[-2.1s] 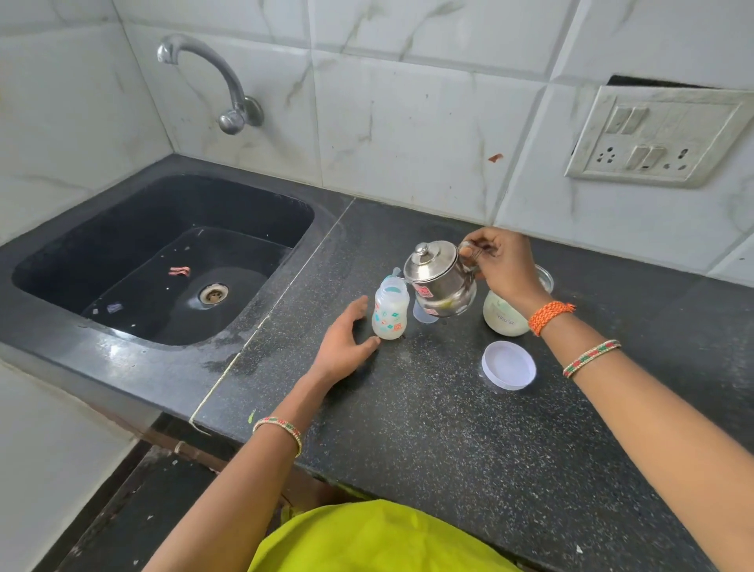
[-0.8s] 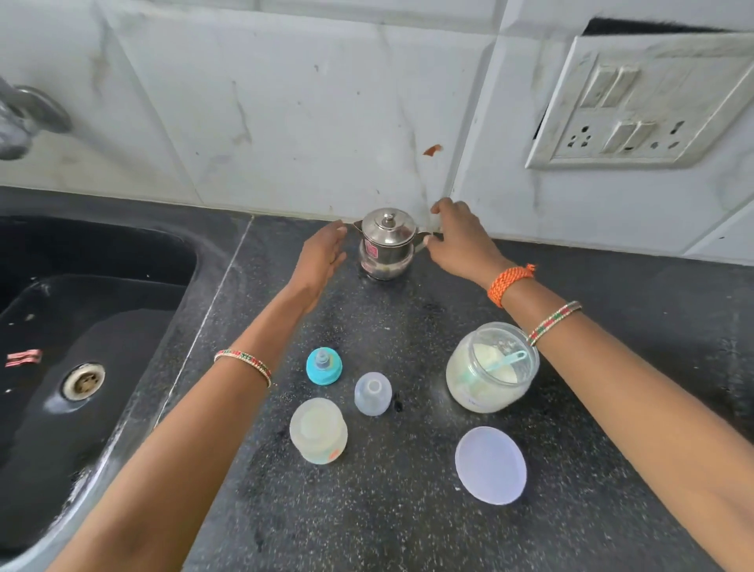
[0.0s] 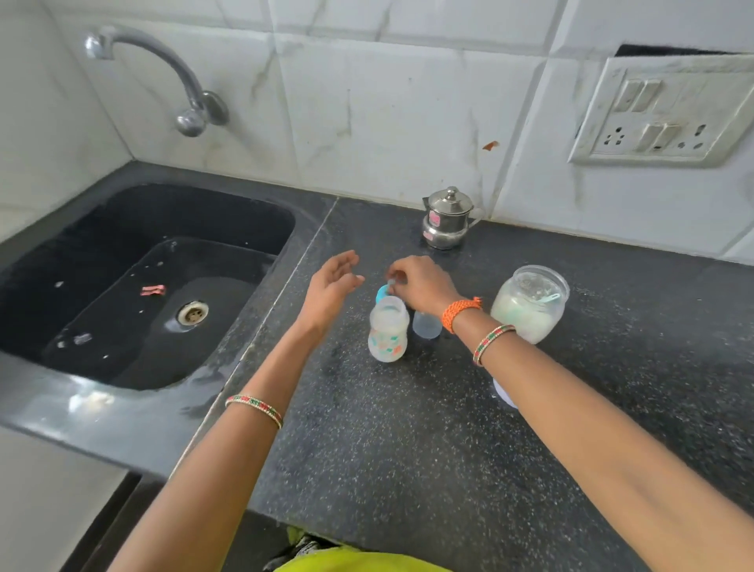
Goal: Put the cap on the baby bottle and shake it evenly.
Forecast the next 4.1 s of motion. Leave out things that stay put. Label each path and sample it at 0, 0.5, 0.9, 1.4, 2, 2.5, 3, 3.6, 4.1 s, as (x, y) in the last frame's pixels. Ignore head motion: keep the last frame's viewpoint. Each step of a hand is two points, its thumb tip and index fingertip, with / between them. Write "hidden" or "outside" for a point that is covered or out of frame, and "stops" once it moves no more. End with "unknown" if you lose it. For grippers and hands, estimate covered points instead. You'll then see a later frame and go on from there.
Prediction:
teal bottle ring with nipple: (384, 292) (393, 302) (390, 307) (386, 313) (406, 301) (392, 316) (394, 301) (394, 324) (394, 313)
left hand: (360, 280)/(356, 253) (387, 353)/(372, 309) (393, 361)/(382, 326) (390, 360)/(379, 324) (391, 354)/(373, 311) (393, 359)/(383, 325) stops
right hand: (391, 283)/(390, 277) (406, 284)/(404, 279) (389, 319)/(387, 293) (375, 319)/(388, 290) (406, 314)/(389, 296) (409, 325)/(378, 320) (412, 314)/(380, 300) (356, 317)/(412, 292) (407, 325)/(380, 279)

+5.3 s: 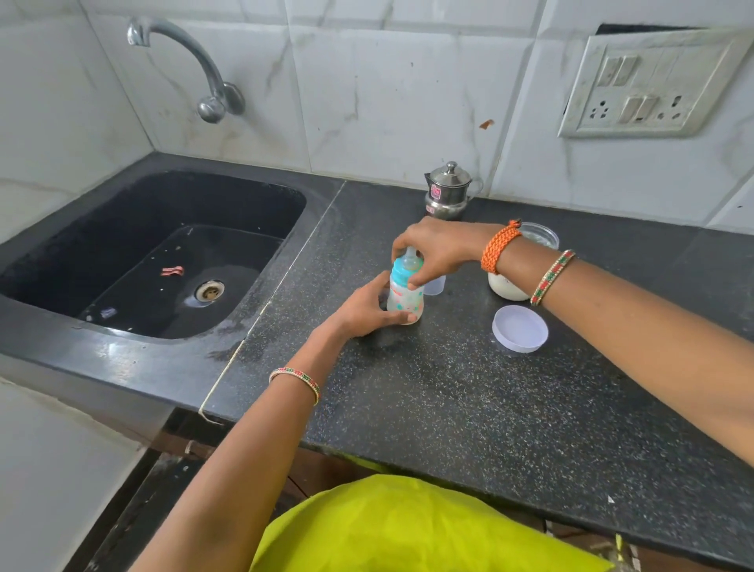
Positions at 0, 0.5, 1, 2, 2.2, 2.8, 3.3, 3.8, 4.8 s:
patterned baby bottle: (405, 301) (401, 301) (401, 300) (391, 303) (390, 303) (413, 291) (454, 231) (535, 151) (451, 210)
teal bottle ring with nipple: (408, 269) (399, 269) (402, 271) (401, 277) (399, 279) (423, 261) (478, 180) (602, 128) (482, 165)
clear dome bottle cap: (435, 285) (435, 285) (433, 274) (400, 256) (399, 257) (430, 244) (507, 135) (646, 112) (504, 132)
left hand: (412, 315)/(406, 283) (412, 312)/(402, 282) (415, 314)/(403, 282) (409, 309)/(400, 284) (409, 307)/(398, 283) (427, 301)/(412, 285) (404, 231)/(407, 222) (402, 220)/(422, 209) (436, 178)/(467, 222)
right hand: (407, 282)/(394, 257) (395, 292)/(412, 266) (422, 283)/(424, 261) (381, 273)/(400, 241) (381, 271)/(400, 240) (400, 284)/(434, 224) (453, 202)/(524, 103) (549, 133)/(632, 102) (457, 192)/(518, 116)

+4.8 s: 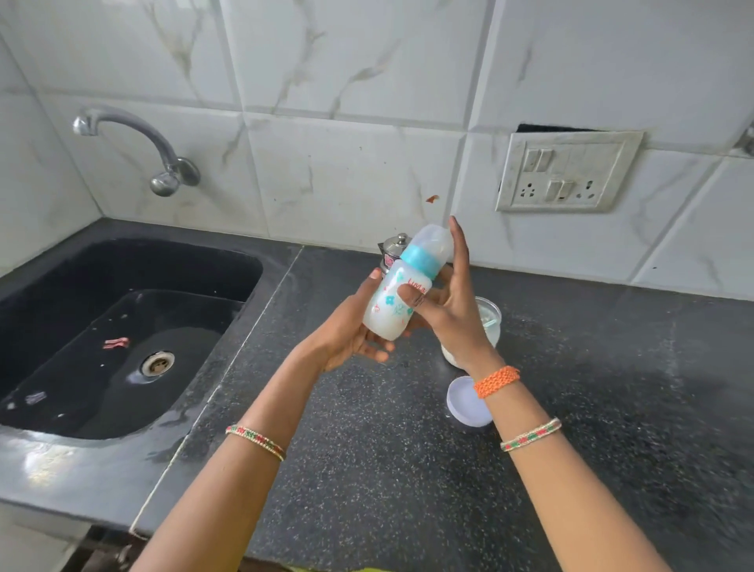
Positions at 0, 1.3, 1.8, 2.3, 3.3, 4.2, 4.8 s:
patterned baby bottle: (395, 302) (454, 256) (415, 319) (425, 263) (398, 294) (421, 269) (443, 252)
teal bottle ring with nipple: (421, 261) (500, 221) (422, 273) (468, 239) (426, 246) (440, 225) (485, 239)
clear dome bottle cap: (434, 243) (524, 207) (427, 250) (492, 233) (441, 225) (448, 202) (504, 235)
left hand: (380, 272)/(413, 308) (365, 300)/(378, 300) (359, 287)/(377, 284) (343, 293)/(359, 293) (333, 277)/(334, 267) (341, 288)/(347, 280) (326, 289)/(335, 283)
right hand: (398, 289)/(448, 222) (474, 228)/(523, 196) (412, 298)/(436, 224) (437, 248)/(476, 220) (392, 274)/(425, 233) (409, 260)/(428, 225) (435, 251)/(441, 240)

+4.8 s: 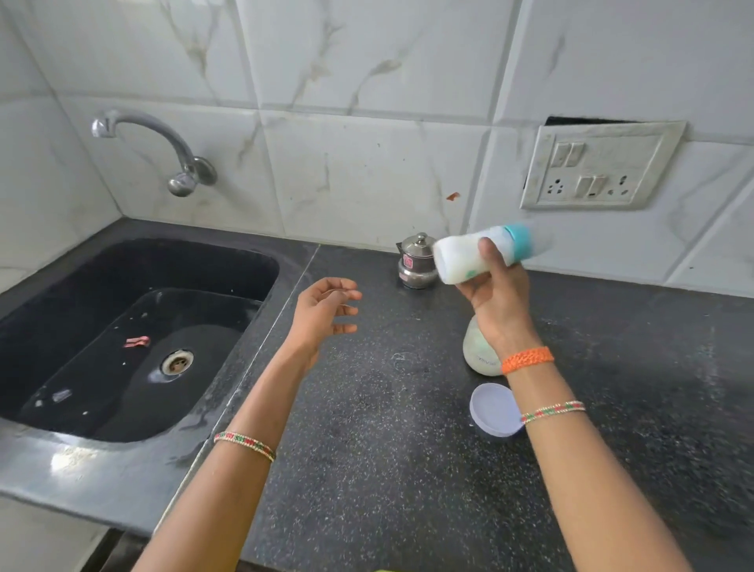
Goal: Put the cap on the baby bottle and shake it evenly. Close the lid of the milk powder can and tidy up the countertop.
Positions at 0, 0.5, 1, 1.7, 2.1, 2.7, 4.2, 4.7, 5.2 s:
patterned baby bottle: (470, 256) (399, 353) (387, 351) stops
teal bottle ring with nipple: (516, 243) (393, 318) (388, 325) stops
clear dome bottle cap: (538, 239) (391, 298) (388, 309) stops
clear milk powder jar: (481, 348) (481, 348) (481, 348) (481, 348) (508, 342) (510, 347) (493, 348) stops
round lavender jar lid: (495, 409) (495, 409) (495, 409) (503, 413) (552, 336) (506, 317) (494, 323) stops
left hand: (346, 293)/(355, 287) (361, 312)/(368, 307) (363, 370)/(371, 363) (452, 375)/(452, 362) (510, 366)/(467, 307) (512, 361)/(485, 313) (506, 361)/(471, 313) (507, 363)/(474, 314) (452, 388)/(457, 340)
right hand: (461, 255)/(468, 243) (381, 357)/(384, 314) (378, 355)/(384, 318) (476, 432)/(516, 396) (532, 354)/(548, 285) (494, 336)/(489, 298) (494, 346)/(469, 305) (475, 331)/(480, 299) (493, 384)/(503, 352)

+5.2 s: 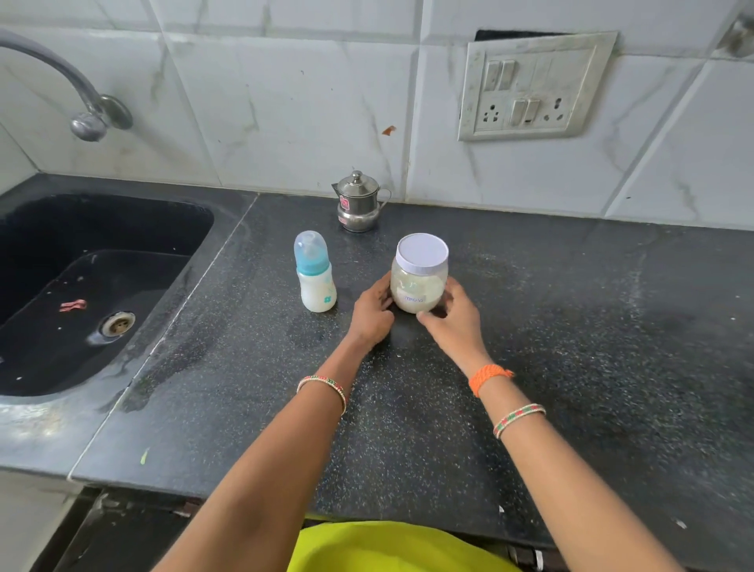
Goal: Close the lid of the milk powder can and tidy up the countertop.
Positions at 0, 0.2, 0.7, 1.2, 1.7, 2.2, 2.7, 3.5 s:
patterned baby bottle: (317, 289) (317, 289) (317, 289) (317, 289) (317, 289) (316, 285) (383, 288) (372, 273)
teal bottle ring with nipple: (312, 262) (312, 262) (312, 262) (312, 262) (312, 262) (336, 250) (391, 256) (372, 248)
clear dome bottle cap: (310, 245) (310, 245) (310, 245) (310, 245) (310, 245) (351, 235) (398, 237) (372, 232)
clear milk powder jar: (419, 280) (421, 277) (421, 195) (420, 208) stops
round lavender jar lid: (422, 251) (424, 250) (425, 173) (423, 183) stops
left hand: (384, 324)/(391, 278) (378, 308)/(388, 281) (387, 264)/(387, 246) (383, 253)/(385, 247) (320, 301)/(330, 301) (271, 295)/(266, 272) (321, 295)/(334, 282) (337, 302)/(352, 275)
right hand: (420, 316)/(431, 285) (396, 299)/(441, 271) (403, 206)/(438, 193) (411, 226)/(466, 205) (362, 298)/(372, 263) (320, 256)/(327, 257) (375, 275)/(385, 255) (364, 292)/(386, 260)

